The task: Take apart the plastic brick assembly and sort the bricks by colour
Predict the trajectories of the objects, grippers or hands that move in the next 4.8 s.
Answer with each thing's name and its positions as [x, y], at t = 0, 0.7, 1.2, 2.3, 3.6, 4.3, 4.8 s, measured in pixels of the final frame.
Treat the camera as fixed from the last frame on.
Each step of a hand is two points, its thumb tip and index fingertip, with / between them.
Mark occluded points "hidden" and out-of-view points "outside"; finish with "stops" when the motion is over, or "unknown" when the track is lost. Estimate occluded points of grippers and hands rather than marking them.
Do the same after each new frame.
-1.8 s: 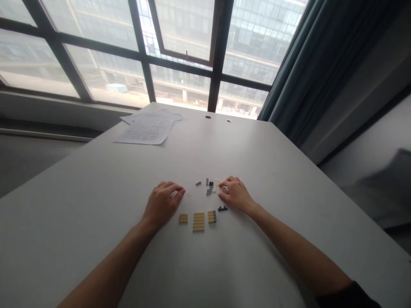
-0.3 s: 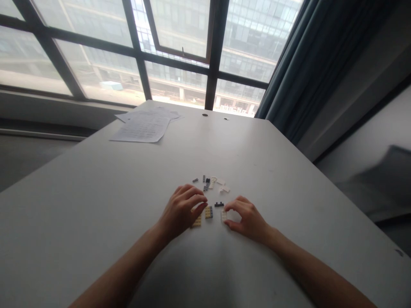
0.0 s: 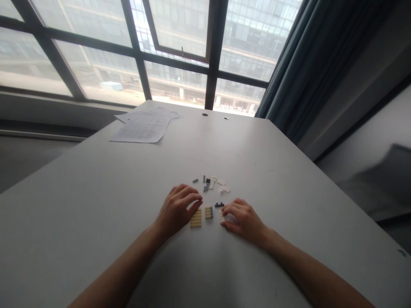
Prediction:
grey studded brick: [207, 187] [207, 187] [207, 186] [196, 177] [220, 216] stops
left hand: [200, 201]/[201, 202] [196, 196]/[198, 193] [205, 191]/[209, 187] [192, 178]/[198, 178] [221, 223]/[220, 213] [221, 220]/[222, 211] [221, 219]/[220, 213]
right hand: [223, 223]/[223, 219] [231, 210]/[229, 205] [237, 215]/[234, 211] [226, 195]/[225, 186] [228, 221]/[227, 211] [227, 219]/[225, 208] [240, 212]/[239, 205]

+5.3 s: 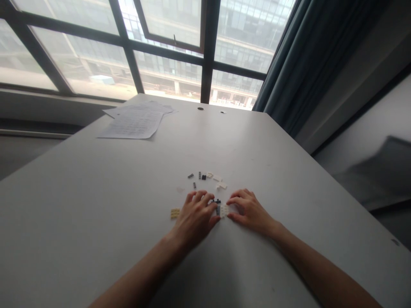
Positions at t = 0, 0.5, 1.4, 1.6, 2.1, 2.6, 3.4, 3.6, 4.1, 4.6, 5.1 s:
narrow grey brick: [200, 175] [200, 175] [200, 174] [212, 202] [216, 211] stops
smooth white tile: [223, 187] [223, 187] [223, 187] [223, 187] [223, 187] [223, 187] [223, 187] [223, 187] [224, 185] [218, 226] [218, 228]
left hand: [218, 216]/[218, 210] [219, 216]/[218, 210] [201, 176]/[200, 173] [213, 205]/[213, 197] [217, 219]/[218, 208] [215, 219]/[213, 218] [192, 191]/[191, 191] [165, 181]/[165, 181] [166, 184]/[166, 185] [168, 187]/[168, 187] [176, 194]/[179, 192]
right hand: [229, 215]/[227, 206] [230, 216]/[227, 206] [233, 200]/[232, 194] [233, 202]/[231, 195] [231, 207]/[229, 201] [230, 214]/[228, 213] [233, 207]/[229, 205] [237, 194]/[227, 189] [227, 187]/[221, 183] [219, 236]/[216, 225] [225, 178]/[214, 178]

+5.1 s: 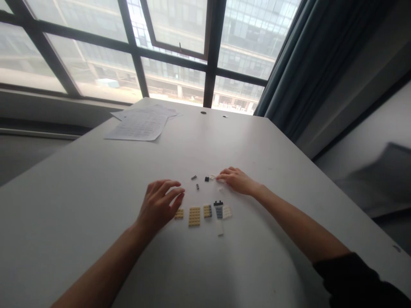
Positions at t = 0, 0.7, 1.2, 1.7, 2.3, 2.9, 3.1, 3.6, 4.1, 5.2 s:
smooth white tile: [220, 179] [230, 220] [226, 227] stops
small white brick: [221, 190] [221, 190] [221, 190] [221, 190] [227, 194] [225, 203] stops
white frame-shaped brick: [212, 177] [212, 177] [212, 177] [212, 177] [212, 177] [212, 177] [212, 177] [214, 177] [226, 193] hidden
left hand: [180, 194]/[183, 193] [213, 239]/[217, 227] [218, 251]/[222, 232] [202, 213]/[205, 207] [185, 193]/[185, 193] [185, 194]/[186, 194] [185, 194]/[186, 194] [185, 194]/[186, 194] [186, 194]/[187, 195] [190, 180]/[191, 176]
right hand: [227, 180]/[216, 180] [236, 223]/[231, 214] [229, 233]/[225, 224] [233, 211]/[229, 203] [230, 194]/[227, 196] [228, 204]/[228, 205] [228, 202]/[228, 203] [215, 179]/[215, 175] [230, 194]/[226, 191] [208, 180]/[206, 178]

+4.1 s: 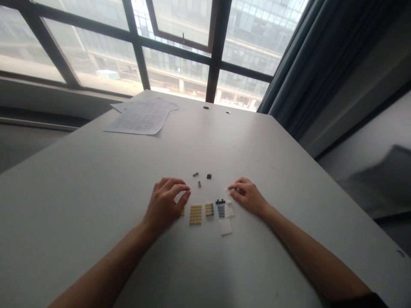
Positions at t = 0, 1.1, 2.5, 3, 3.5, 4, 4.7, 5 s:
black square brick: [209, 176] [208, 177] [217, 185] [214, 185] [216, 184] [215, 188] [220, 194] [220, 194]
left hand: [187, 191]/[188, 192] [192, 177]/[192, 172] [219, 184]/[214, 187] [212, 179]/[213, 182] [214, 187]/[216, 186] [214, 187]/[215, 190] [186, 176]/[189, 175] [189, 181]/[192, 177]
right hand: [232, 192]/[228, 189] [210, 177]/[208, 175] [234, 183]/[232, 184] [234, 184]/[232, 184] [234, 184]/[232, 185] [234, 184]/[232, 185] [234, 183]/[232, 184] [211, 184]/[207, 180]

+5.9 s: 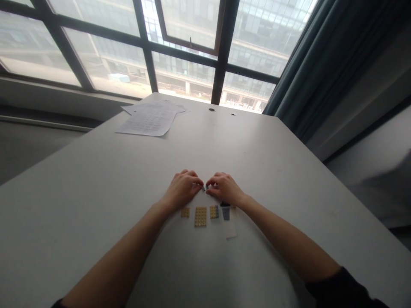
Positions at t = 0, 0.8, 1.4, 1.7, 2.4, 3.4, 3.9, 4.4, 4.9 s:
small grey brick: [204, 188] [213, 197] stops
small grey brick: [207, 189] [216, 197] stops
narrow grey brick: [224, 214] [224, 214] [225, 214] [225, 213] [263, 208] [280, 204] stops
grey studded brick: [227, 214] [227, 214] [227, 214] [227, 211] [266, 208] [283, 205] stops
white studded brick: [234, 213] [233, 213] [232, 213] [244, 212] [270, 208] [290, 205] stops
white frame-shaped brick: [233, 196] [233, 196] [233, 196] [233, 196] [233, 196] [233, 196] [280, 188] [285, 194] [285, 194]
left hand: [201, 185]/[204, 187] [211, 191]/[211, 192] [193, 203]/[196, 198] [193, 205]/[197, 201] [193, 206]/[195, 204] stops
right hand: [208, 191]/[206, 187] [221, 194]/[216, 191] [229, 236]/[228, 216] [224, 240]/[225, 215] [265, 229]/[262, 212] [248, 209]/[242, 197] [283, 193]/[276, 188] [282, 196]/[276, 188] [241, 198]/[231, 193]

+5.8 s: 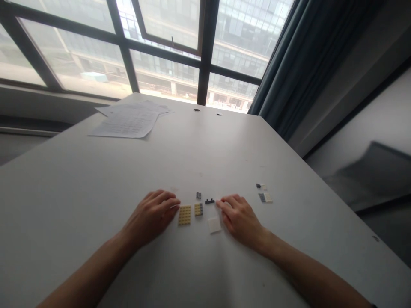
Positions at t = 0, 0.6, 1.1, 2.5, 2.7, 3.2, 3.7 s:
long black brick: [209, 201] [209, 201] [209, 201] [252, 193] stops
small white brick: [218, 203] [254, 191] [253, 194] hidden hidden hidden hidden
left hand: [176, 208]/[179, 206] [176, 208]/[180, 206] [176, 208]/[179, 206] [180, 206]/[184, 201] [190, 208]/[197, 196] [227, 203]/[226, 195] [260, 196]/[255, 186]
right hand: [226, 212]/[216, 202] [260, 196]/[253, 193] [253, 200]/[248, 191] [247, 208]/[243, 199] [240, 220]/[236, 210] [256, 216]/[252, 208] [263, 205]/[260, 202]

